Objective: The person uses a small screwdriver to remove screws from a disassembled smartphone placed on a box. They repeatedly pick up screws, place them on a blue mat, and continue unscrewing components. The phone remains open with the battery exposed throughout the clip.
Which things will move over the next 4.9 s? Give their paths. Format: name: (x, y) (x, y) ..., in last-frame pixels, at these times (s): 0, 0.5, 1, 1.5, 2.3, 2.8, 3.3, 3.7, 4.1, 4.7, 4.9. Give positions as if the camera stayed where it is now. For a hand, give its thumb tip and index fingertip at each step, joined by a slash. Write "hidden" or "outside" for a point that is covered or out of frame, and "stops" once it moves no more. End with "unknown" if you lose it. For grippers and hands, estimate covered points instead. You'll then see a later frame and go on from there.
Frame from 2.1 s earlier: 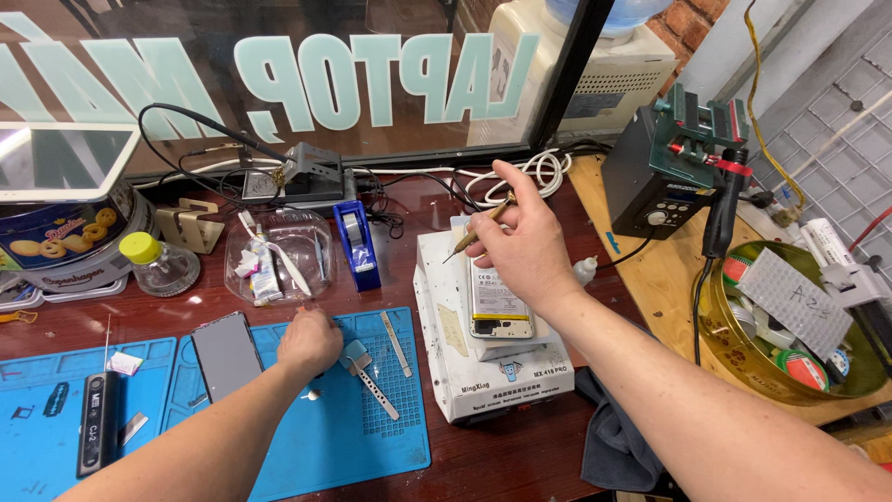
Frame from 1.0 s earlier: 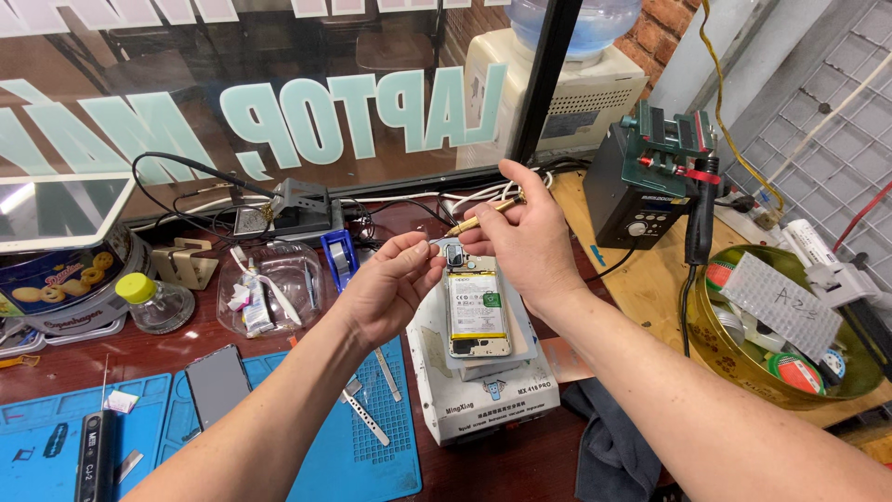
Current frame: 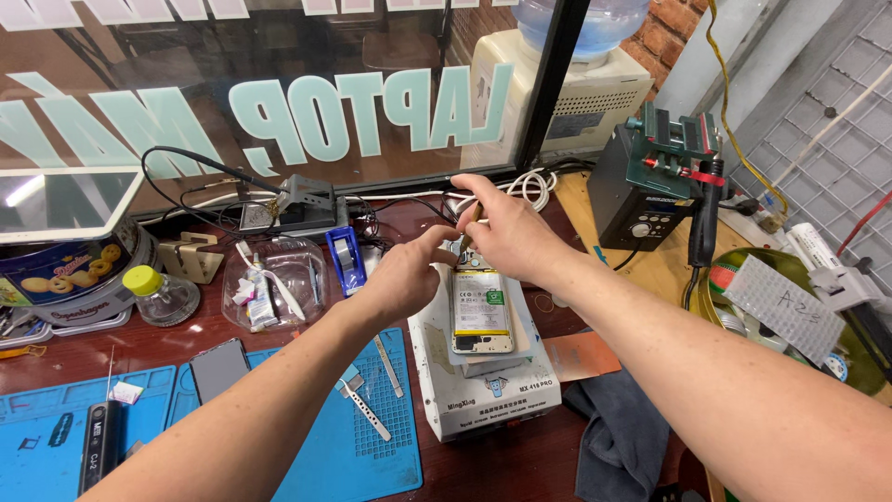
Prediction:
gold precision screwdriver: (470, 223) (465, 226) (462, 225) (465, 226) (434, 242) (448, 250) (461, 245) (462, 244) (470, 239) (479, 214) (477, 213)
left hand: (425, 274)/(455, 234) (425, 276)/(450, 233) (416, 269)/(428, 234) (413, 275)/(426, 244) (332, 356)/(330, 343) (330, 355)/(329, 350) (324, 353)/(329, 343) (329, 357)/(330, 351) (318, 342)/(318, 344) (410, 238)/(413, 239) (411, 234)/(413, 234)
right hand: (472, 226)/(456, 181) (460, 233)/(452, 200) (457, 229)/(455, 201) (455, 234)/(453, 202) (424, 235)/(440, 189) (441, 240)/(459, 198) (455, 234)/(472, 192) (457, 235)/(472, 195) (468, 229)/(484, 190) (475, 210)/(494, 165) (472, 208)/(490, 162)

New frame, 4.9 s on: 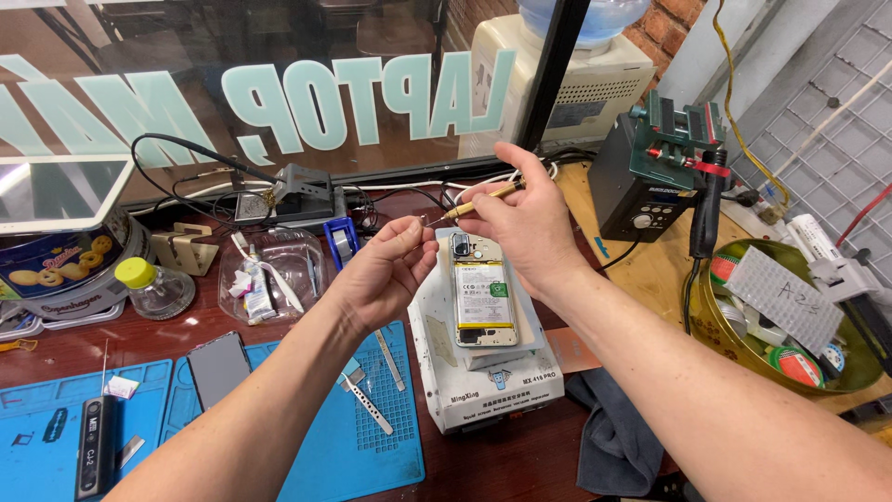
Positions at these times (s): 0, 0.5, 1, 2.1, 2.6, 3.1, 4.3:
gold precision screwdriver: (482, 201) (482, 199) (469, 195) (457, 193) (454, 195) (469, 200) (525, 202)
left hand: (414, 223)/(415, 222) (420, 225)/(421, 224) (431, 238)/(458, 199) (436, 237)/(442, 202) (433, 240)/(442, 202) (333, 338)/(332, 331) (315, 341)/(320, 330)
right hand: (477, 195)/(495, 148) (471, 197)/(481, 150) (474, 190)/(457, 146) (458, 187)/(453, 160) (453, 193)/(443, 157) (461, 193)/(476, 147) (519, 194)/(535, 158)

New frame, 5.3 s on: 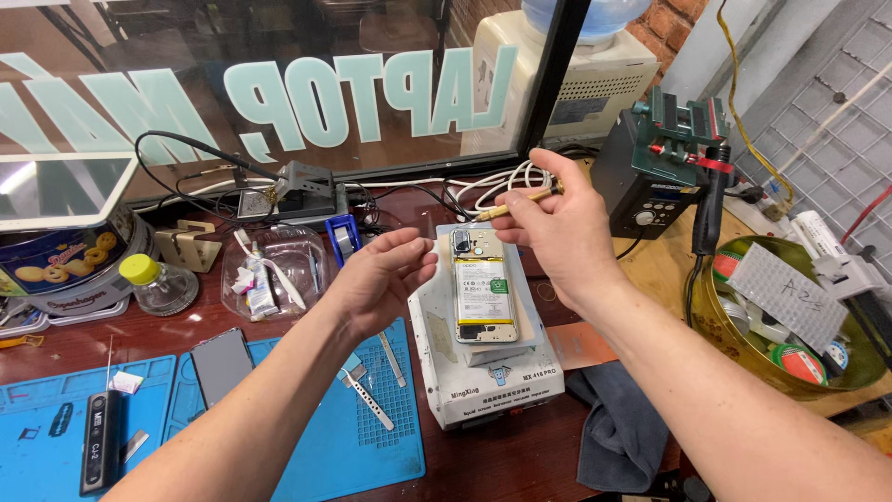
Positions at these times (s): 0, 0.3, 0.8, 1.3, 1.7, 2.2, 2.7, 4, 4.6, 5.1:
gold precision screwdriver: (513, 205) (516, 205) (520, 208) (508, 189) (487, 206) (480, 208) (478, 212) (514, 224) (556, 284) (534, 292)
left hand: (414, 243)/(415, 234) (446, 228)/(447, 223) (452, 229)/(454, 224) (460, 219)/(459, 211) (442, 249)/(476, 210) (441, 252)/(470, 212) (462, 264)/(455, 220) (479, 241)/(488, 257) (465, 274)/(455, 276) (458, 297)/(445, 290)
right hand: (512, 197)/(532, 158) (511, 193)/(529, 152) (518, 197)/(536, 157) (505, 185)/(506, 138) (486, 201)/(473, 169) (476, 203)/(466, 173) (473, 205)/(472, 185) (518, 211)/(521, 193) (540, 252)/(538, 246) (511, 282)/(519, 287)

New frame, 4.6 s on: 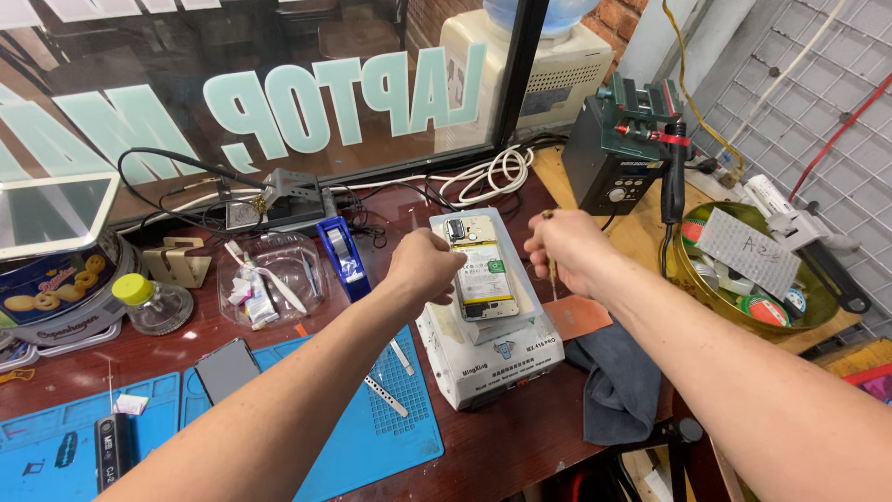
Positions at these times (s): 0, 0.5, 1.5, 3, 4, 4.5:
gold precision screwdriver: (551, 257) (529, 268) (521, 229) (498, 209) (512, 167) (511, 164)
opened smartphone with exposed battery: (479, 266) (481, 267) (494, 226) stops
light gray rectangular work pad: (496, 323) (500, 321) (467, 201) stops
left hand: (466, 257)/(455, 261) (459, 281)/(445, 277) (345, 281)/(342, 282) (331, 341)/(324, 336) (459, 206)/(457, 202) (460, 206)/(457, 204)
right hand: (532, 229)/(529, 224) (507, 261)/(514, 265) (495, 196)/(489, 211) (514, 175)/(492, 193) (509, 162)/(532, 117) (506, 165)/(528, 120)

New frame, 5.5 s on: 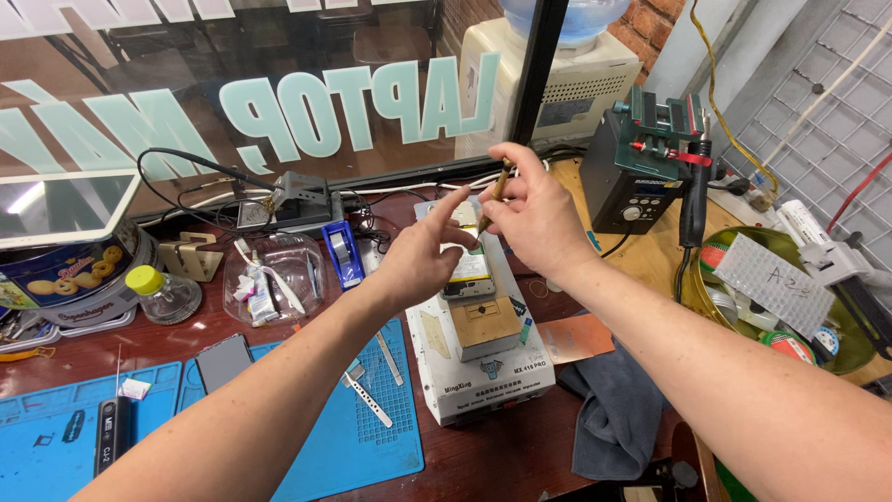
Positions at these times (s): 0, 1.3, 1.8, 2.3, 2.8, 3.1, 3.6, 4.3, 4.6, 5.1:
gold precision screwdriver: (495, 197) (488, 252) (491, 254) (486, 253) (474, 237) (468, 233) (487, 229) (495, 233) (477, 221) (491, 212)
left hand: (454, 256)/(462, 193) (467, 292)/(469, 288) (470, 291)/(472, 285) (469, 289)/(473, 282) (335, 319)/(331, 315) (335, 345)/(334, 339) (331, 349)/(329, 343) (325, 329)/(322, 323) (407, 277)/(400, 262) (445, 246)/(442, 240)
right hand: (487, 201)/(489, 154) (485, 250)/(475, 217) (485, 244)/(478, 219) (484, 247)/(475, 212) (473, 218)/(473, 183) (469, 212)/(471, 180) (491, 211)/(494, 183) (498, 216)/(504, 191) (484, 207)/(492, 181) (503, 194)/(510, 165)

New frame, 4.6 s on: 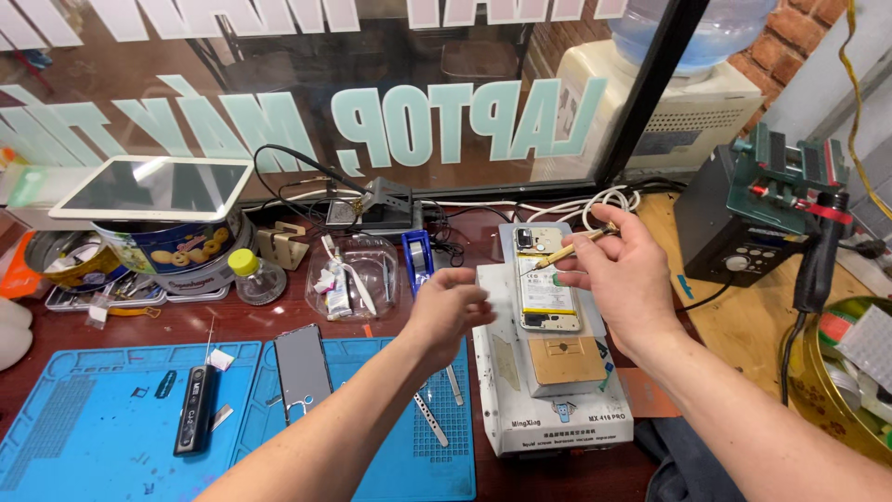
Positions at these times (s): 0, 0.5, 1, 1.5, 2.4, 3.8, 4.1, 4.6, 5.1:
gold precision screwdriver: (566, 251) (585, 245) (601, 242) (601, 242) (586, 288) stops
left hand: (480, 294)/(473, 278) (527, 270)/(524, 264) (535, 265)/(531, 257) (539, 269)/(537, 261) (533, 319)/(574, 269) (550, 314)/(555, 293) stops
right hand: (577, 238)/(588, 211) (604, 228)/(614, 199) (613, 227)/(622, 195) (616, 229)/(623, 193) (587, 276)/(586, 245) (590, 275)/(602, 251) (597, 270)/(604, 256) (588, 277)/(605, 250) (590, 275)/(596, 247)

